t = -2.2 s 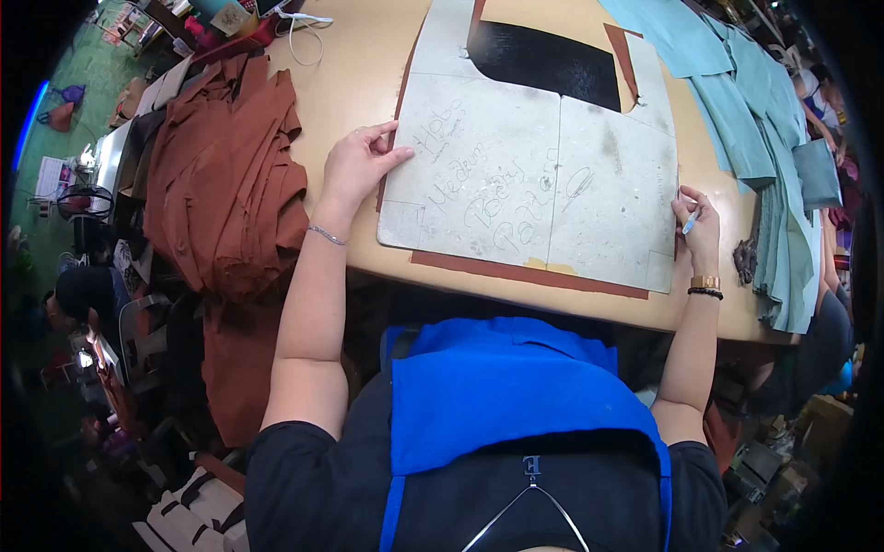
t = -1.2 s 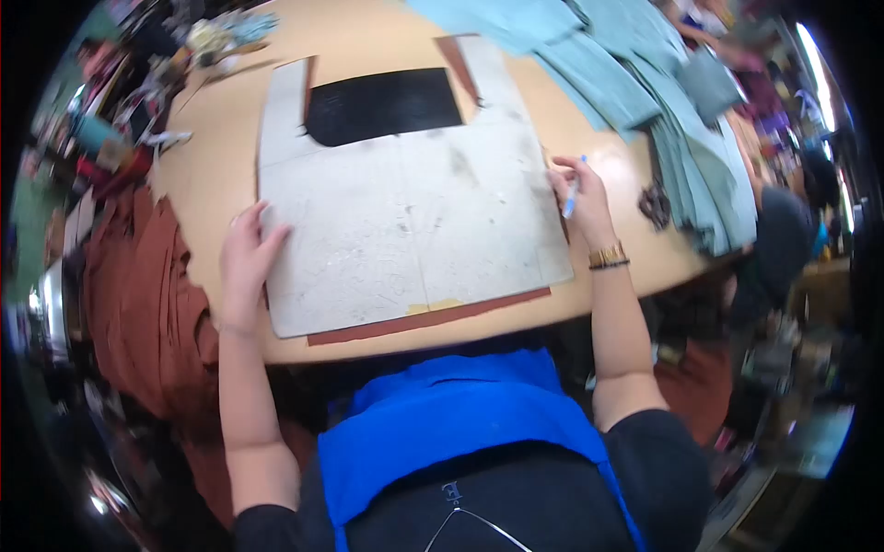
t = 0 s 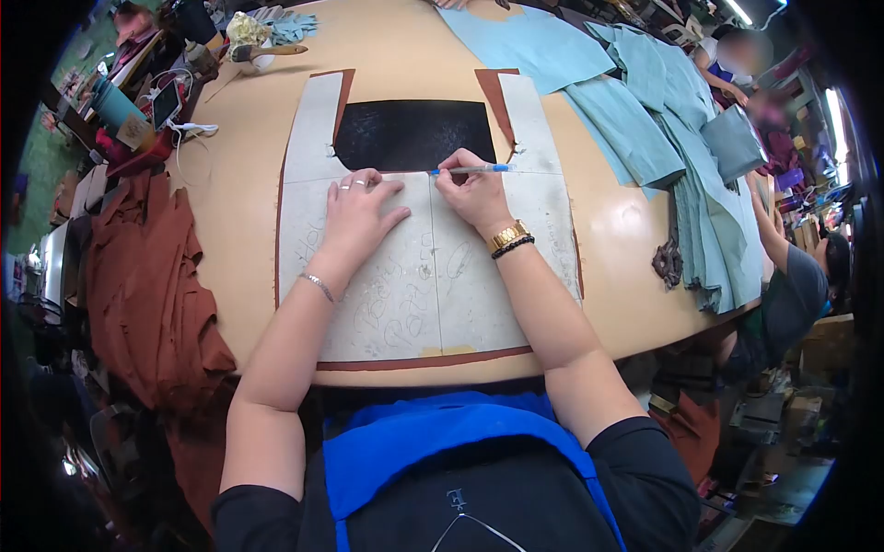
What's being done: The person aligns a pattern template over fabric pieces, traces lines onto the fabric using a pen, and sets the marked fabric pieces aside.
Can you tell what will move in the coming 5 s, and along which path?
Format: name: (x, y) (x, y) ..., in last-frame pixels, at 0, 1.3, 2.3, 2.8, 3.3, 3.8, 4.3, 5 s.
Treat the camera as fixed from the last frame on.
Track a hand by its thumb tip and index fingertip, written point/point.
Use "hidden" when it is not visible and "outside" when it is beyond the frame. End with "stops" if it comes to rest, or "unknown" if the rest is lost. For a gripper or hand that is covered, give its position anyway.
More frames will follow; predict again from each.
grey cardboard pattern template: (431, 248) (431, 248) (431, 248) (431, 248) (433, 240) (539, 184) (645, 170) (645, 170)
blue ballpoint pen: (470, 170) (372, 137) (555, 153) (582, 162) (602, 239) (693, 293) (595, 231) (544, 243)
rust-brown fabric piece: (428, 362) (428, 362) (428, 362) (428, 362) (428, 362) (428, 362) (275, 307) (222, 501)
left hand: (403, 212)/(395, 187) (395, 215)/(357, 168) (397, 218)/(369, 176) (391, 215)/(367, 175) (321, 244)/(290, 200) (314, 234)/(268, 205) (168, 267)/(170, 264) (200, 520)/(193, 533)
right hand: (441, 173)/(445, 174) (340, 150)/(343, 149) (528, 152)/(530, 156) (563, 148)/(555, 149) (575, 216)/(580, 205) (678, 234)/(681, 225) (575, 219)/(586, 192) (523, 234)/(527, 206)

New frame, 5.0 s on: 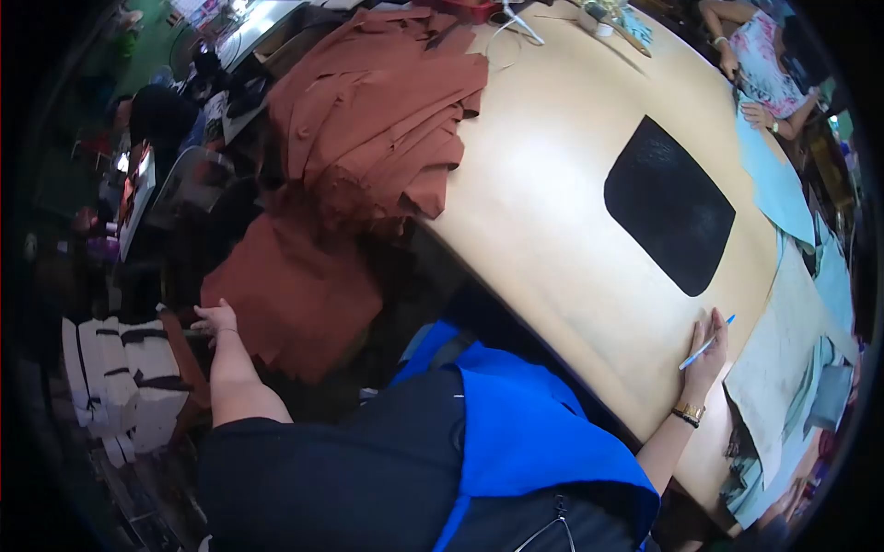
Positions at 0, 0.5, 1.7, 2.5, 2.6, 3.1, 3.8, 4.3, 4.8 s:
blue ballpoint pen: (706, 344) (706, 343) (619, 341) (731, 412) (731, 410) (735, 393) (744, 414) (826, 427) (774, 380)
rust-brown fabric piece: (376, 110) (376, 110) (557, 235) (623, 312) (626, 311) (638, 374) (646, 377) (713, 348) (828, 148)
left hand: (217, 294)/(197, 297) (380, 108)/(366, 94) (572, 343)/(589, 348) (648, 426)/(692, 370) (665, 403)/(695, 362) (674, 403)/(677, 377) (689, 339)/(690, 346) (638, 220)/(635, 222) unknown
right hand: (700, 324)/(716, 308) (700, 327)/(717, 313) (593, 358)/(613, 320) (713, 404)/(732, 396) (714, 404)/(733, 399) (727, 374)/(741, 379) (734, 389)/(750, 387) (826, 383)/(828, 385) unknown

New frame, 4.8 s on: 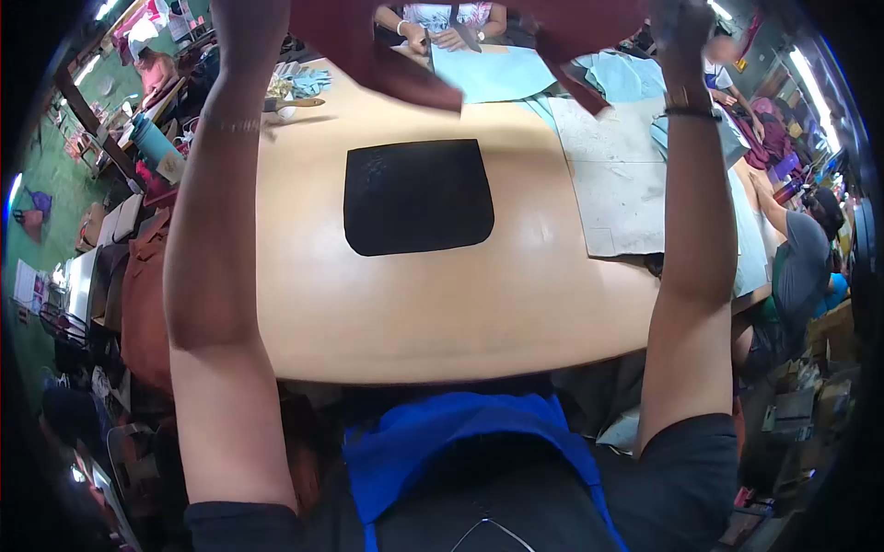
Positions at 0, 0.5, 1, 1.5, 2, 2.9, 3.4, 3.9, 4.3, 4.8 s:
grey cardboard pattern template: (622, 179) (622, 179) (622, 179) (622, 179) (622, 179) (658, 167) (578, 157) (464, 251) (449, 269) (443, 264)
blue ballpoint pen: (600, 218) (560, 233) (570, 323) (593, 267) hidden hidden hidden (647, 224) (591, 269) (577, 256)
rust-brown fabric piece: (442, 21) (445, 182) (450, 262) (449, 268) (446, 269) (451, 356) stops
left hand: outside (360, 237)/(363, 231) (363, 339)/(361, 335) (331, 189)/(326, 192) (334, 186)/(330, 187) (418, 360)/(415, 329) (382, 324)/(388, 308) (326, 253)/(325, 235) (329, 267)/(318, 247) (326, 257)/(310, 237)
right hand: outside (553, 223)/(549, 217) (561, 320)/(557, 311) (574, 255)/(586, 240) (654, 237)/(663, 244) (717, 187)/(718, 179) (699, 133)/(679, 114) (605, 200)/(590, 183) (558, 254)/(571, 232) (548, 253)/(568, 230)

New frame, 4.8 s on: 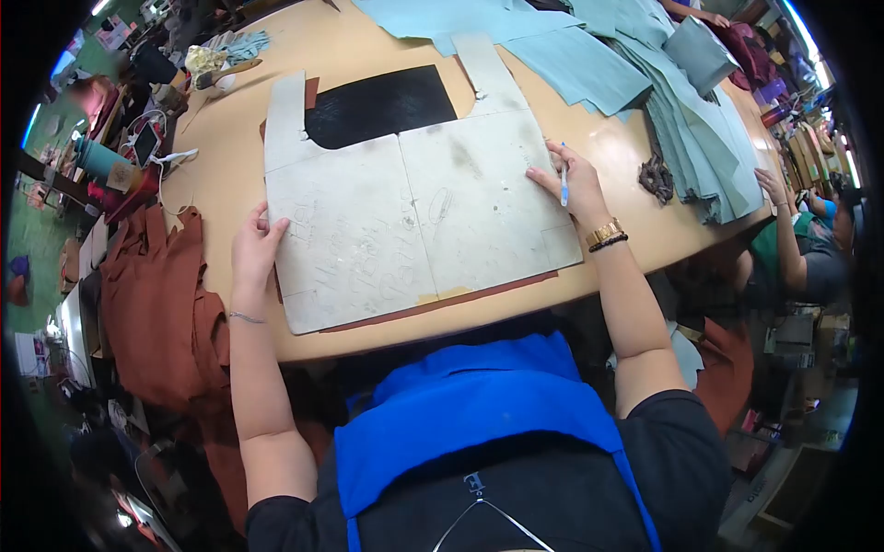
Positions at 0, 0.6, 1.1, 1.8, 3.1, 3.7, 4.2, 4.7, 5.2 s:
blue ballpoint pen: (564, 177) (563, 180) (573, 185) (585, 183) (432, 123) (337, 115) (336, 118) (523, 94) (515, 95)
left hand: (286, 222)/(267, 205) (286, 221)/(267, 203) (285, 220)/(270, 203) (286, 223)/(269, 205) (366, 186)/(345, 163) (367, 186)/(325, 151) (350, 179)/(322, 154) (325, 164)/(318, 154) (320, 159)/(314, 155)
right hand: (530, 176)/(549, 149) (529, 177)/(548, 156) (546, 172)/(550, 157) (548, 170)/(554, 156) (405, 131)/(409, 129) (313, 133)/(320, 131) (312, 136)/(316, 135) (496, 94)/(497, 97) (490, 96)/(492, 100)

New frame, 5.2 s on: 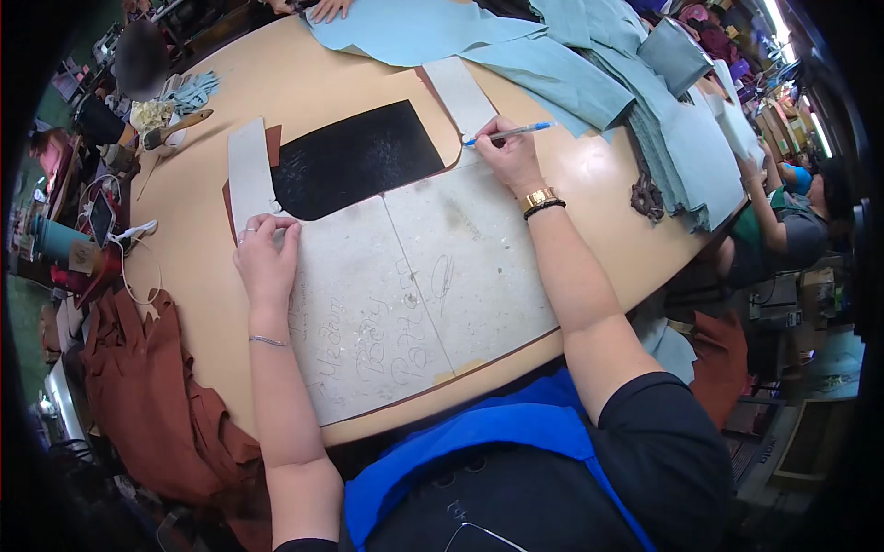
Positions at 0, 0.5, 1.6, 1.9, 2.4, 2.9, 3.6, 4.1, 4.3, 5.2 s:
grey cardboard pattern template: (407, 273) (407, 273) (400, 289) (399, 290) (397, 289) (398, 288) (410, 270) (410, 289) (409, 284) (507, 149)
blue ballpoint pen: (507, 134) (378, 147) (313, 171) (306, 179) (305, 180) (309, 178) (567, 221) (631, 239) (647, 238) (690, 233)
left hand: (297, 230)/(289, 224) (293, 229)/(237, 206) (204, 253)/(247, 256) (205, 251)/(248, 254) (207, 249)/(248, 253) (207, 249)/(248, 252) (207, 234)/(222, 215) (216, 228)/(236, 211) (232, 223)/(239, 215) (287, 279)/(239, 269)
right hand: (479, 137)/(481, 140) (347, 161)/(351, 162) (286, 194)/(291, 195) (283, 202)/(288, 200) (282, 203)/(288, 201) (282, 203)/(289, 201) (537, 211)/(545, 190) (611, 217)/(610, 211) (616, 219)/(616, 211) (666, 189)/(669, 176)

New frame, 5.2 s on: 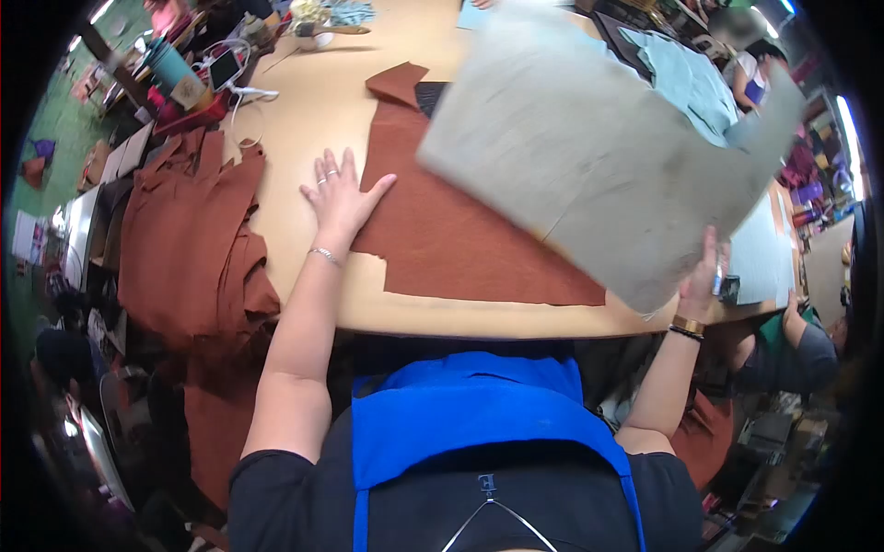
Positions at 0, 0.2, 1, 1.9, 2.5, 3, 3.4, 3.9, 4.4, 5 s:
grey cardboard pattern template: (594, 159) (672, 165) (670, 181) stops
blue ballpoint pen: (718, 276) (726, 257) (597, 223) (597, 222) (590, 226) (476, 278) (528, 245) (674, 279) (624, 47) (620, 188)
rust-brown fabric piece: (456, 235) (484, 214) (207, 409) (220, 434) stops
rust-brown fabric piece: (191, 235) (191, 235) (191, 235) (173, 232) (489, 213) (456, 228) (549, 205) (587, 256) (529, 91) (594, 101)
left hand: (384, 177)/(343, 153) (389, 172)/(368, 160) (185, 486)/(188, 482) (199, 237)/(200, 246) outside outside (421, 300)/(429, 254) (361, 310)/(356, 295) (371, 20)/(371, 23) (392, 165)/(410, 159)
right hand: (708, 230)/(714, 224) (725, 239)/(739, 249) (577, 216)/(584, 192) (578, 216)/(587, 194) (568, 222)/(580, 198) (456, 297)/(457, 274) (510, 254)/(510, 235) (630, 303)/(643, 291) (607, 33)/(607, 26) (609, 179)/(606, 171)

